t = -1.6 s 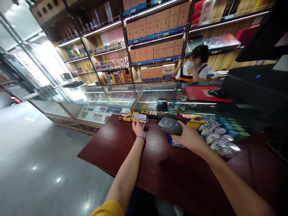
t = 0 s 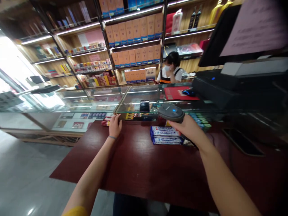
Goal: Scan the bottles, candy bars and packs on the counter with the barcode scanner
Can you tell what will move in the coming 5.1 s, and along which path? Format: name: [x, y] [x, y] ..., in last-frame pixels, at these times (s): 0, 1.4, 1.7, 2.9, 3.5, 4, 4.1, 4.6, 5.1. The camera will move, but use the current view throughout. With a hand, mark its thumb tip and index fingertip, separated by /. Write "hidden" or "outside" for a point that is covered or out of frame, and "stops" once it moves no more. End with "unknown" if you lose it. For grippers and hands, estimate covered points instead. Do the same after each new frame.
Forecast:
gray barcode scanner: [171, 113] [207, 103] [174, 112] [156, 123] [158, 122] [159, 120] [161, 119] [197, 108] [212, 105]
red and yellow pack: hidden [151, 110] [132, 119] hidden [112, 120] [113, 118] [114, 118] [110, 118] [110, 118]
left hand: [121, 120]/[121, 114] [151, 114]/[148, 112] [134, 121]/[131, 121] unknown
right hand: [168, 122]/[169, 121] [196, 112]/[204, 119] [169, 120]/[170, 114] [156, 131]/[155, 123] [156, 129]/[156, 120] [158, 127]/[157, 122] [160, 126]/[159, 121] [190, 117]/[193, 114] [204, 114]/[212, 117]

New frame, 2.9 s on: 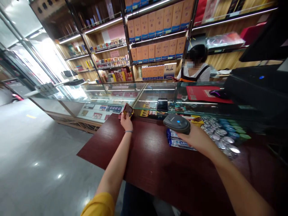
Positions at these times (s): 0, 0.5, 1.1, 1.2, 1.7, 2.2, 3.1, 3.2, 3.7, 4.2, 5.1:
gray barcode scanner: [177, 124] [180, 123] [181, 121] [185, 120] [238, 112] [265, 111] [198, 115] [177, 122] [169, 130] [171, 128] [176, 125]
red and yellow pack: [194, 118] [194, 118] [194, 118] [194, 118] [194, 118] [200, 119] [145, 118] [141, 118] [140, 119] [127, 112] [129, 113]
right hand: [176, 132]/[175, 124] [177, 130]/[177, 121] [180, 129]/[178, 123] [182, 128]/[181, 122] [225, 122]/[230, 120] [248, 121]/[262, 127] [192, 124]/[192, 118] [178, 131]/[178, 122] [171, 139]/[168, 129] unknown

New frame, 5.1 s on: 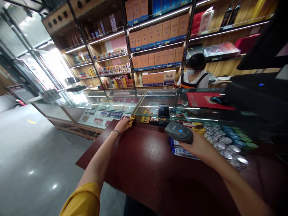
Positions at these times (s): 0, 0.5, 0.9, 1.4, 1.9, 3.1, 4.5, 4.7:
gray barcode scanner: [179, 133] [200, 126] [250, 123] outside [272, 120] [175, 135] [191, 128] [193, 127]
red and yellow pack: [196, 125] [196, 125] [196, 125] [201, 125] [187, 120] [142, 124] [130, 118] [130, 118]
left hand: [130, 126]/[132, 121] [136, 121]/[137, 117] [176, 127]/[178, 119] [199, 133]/[204, 128] [180, 126]/[179, 121] [142, 125]/[139, 127] [130, 126]/[131, 121] [131, 125]/[132, 121]
right hand: [178, 141]/[177, 131] [199, 135]/[195, 125] [241, 134]/[243, 131] [272, 135]/[287, 142] [255, 131]/[265, 133] [176, 144]/[174, 134] [187, 136]/[187, 130] [189, 135]/[189, 131]

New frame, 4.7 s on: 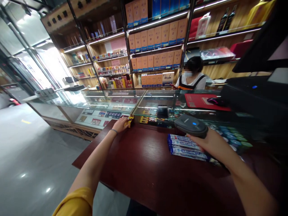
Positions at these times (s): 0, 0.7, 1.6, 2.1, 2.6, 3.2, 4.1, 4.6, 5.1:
gray barcode scanner: [192, 126] [242, 124] [277, 120] [191, 128] [189, 129] [187, 130] [191, 128] [207, 124] [253, 120]
red and yellow pack: [191, 126] [191, 126] [183, 120] [144, 124] [144, 124] [128, 116] [129, 118] [126, 117] [126, 117]
left hand: [129, 125]/[130, 121] [182, 130]/[186, 125] [180, 127]/[180, 123] [145, 126]/[142, 125] [143, 125]/[140, 125] [128, 118]/[127, 118] [128, 125]/[130, 120] [135, 125]/[136, 119] [174, 130]/[176, 125]
right hand: [187, 135]/[188, 130] [235, 136]/[238, 133] [257, 131]/[271, 137] [191, 138]/[190, 128] unknown

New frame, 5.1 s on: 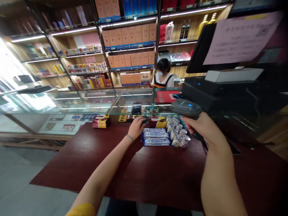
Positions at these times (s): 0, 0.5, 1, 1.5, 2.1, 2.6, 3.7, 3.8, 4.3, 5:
gray barcode scanner: [186, 109] [209, 107] [203, 107] [164, 113] [141, 128] [143, 125] [146, 124] [146, 124] [149, 121] [184, 110]
red and yellow pack: [159, 119] [162, 119] [157, 119] [122, 123] [118, 123] [112, 121] [104, 118] [105, 117] [105, 117] [101, 117]
left hand: [145, 124]/[146, 120] [163, 125]/[165, 119] [156, 123]/[160, 119] [119, 124]/[117, 125] [116, 125]/[114, 126] [109, 124]/[107, 125] [105, 124]/[106, 120] [106, 123]/[107, 120] [107, 123]/[106, 119] [144, 124]/[145, 118]
right hand: [179, 118]/[186, 121] [198, 116]/[207, 122] [193, 114]/[201, 123] [158, 120]/[159, 118] [142, 136]/[141, 128] [143, 134]/[143, 127] [144, 131]/[144, 121] [145, 130]/[144, 120] [147, 129]/[147, 120] [177, 120]/[185, 121]

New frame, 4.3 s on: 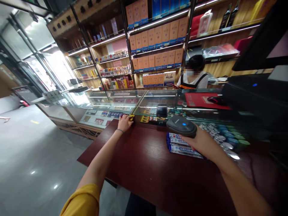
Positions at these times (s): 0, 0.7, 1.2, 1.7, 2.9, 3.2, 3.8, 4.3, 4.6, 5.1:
gray barcode scanner: [182, 127] [238, 120] [276, 120] [268, 118] [176, 132] [182, 128] [186, 126] [189, 125] [190, 124] [218, 121]
red and yellow pack: [188, 127] [188, 127] [192, 126] [189, 124] [146, 123] [142, 121] [129, 117] stops
left hand: [132, 122]/[132, 118] [171, 128]/[174, 122] [191, 132]/[197, 129] [184, 128]/[190, 124] [146, 124]/[143, 124] [141, 122]/[139, 123] [127, 121]/[131, 119] [129, 122]/[132, 118] [130, 123]/[131, 118] [147, 122]/[148, 117]
right hand: [180, 135]/[179, 125] [225, 130]/[238, 134] [260, 130]/[272, 140] [250, 127]/[265, 139] [179, 140]/[175, 129] [182, 137]/[180, 125] [184, 135]/[183, 124] [185, 134]/[184, 124] [187, 134]/[186, 124] [213, 132]/[212, 124]

